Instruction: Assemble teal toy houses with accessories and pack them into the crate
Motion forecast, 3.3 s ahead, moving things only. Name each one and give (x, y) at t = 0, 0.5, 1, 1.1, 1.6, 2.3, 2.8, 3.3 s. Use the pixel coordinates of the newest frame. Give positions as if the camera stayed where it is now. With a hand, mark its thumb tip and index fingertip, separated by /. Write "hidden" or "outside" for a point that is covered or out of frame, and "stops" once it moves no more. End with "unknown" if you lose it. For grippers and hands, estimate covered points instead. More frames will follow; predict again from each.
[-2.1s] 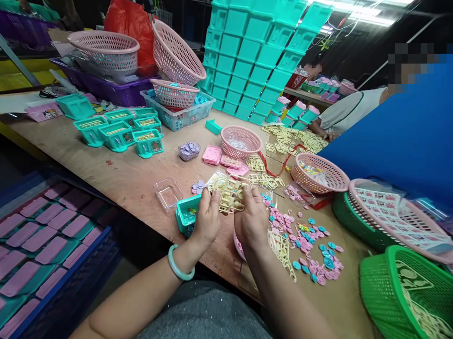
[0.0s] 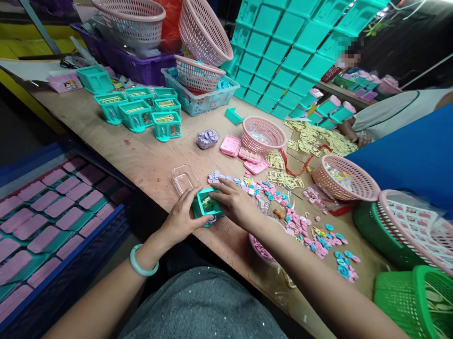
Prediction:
teal toy house: (208, 205) (212, 197) (214, 200) (216, 202) (212, 200) (213, 204) (217, 204) (219, 204)
small purple toy drawer: hidden (218, 213) (219, 216) (221, 218) (225, 229) (251, 219) stops
left hand: (209, 215)/(204, 187) (216, 212)/(202, 185) (213, 217)/(203, 190) (214, 219)/(202, 191) (213, 216)/(201, 190) (207, 224)/(198, 195) (214, 222)/(204, 198) (221, 215)/(208, 194)
right hand: (215, 200)/(205, 196) (214, 220)/(219, 211) (215, 221)/(214, 218) (215, 222)/(215, 219) (226, 232)/(227, 233) (216, 222)/(211, 228) (220, 224)/(215, 227) (227, 222)/(226, 221)

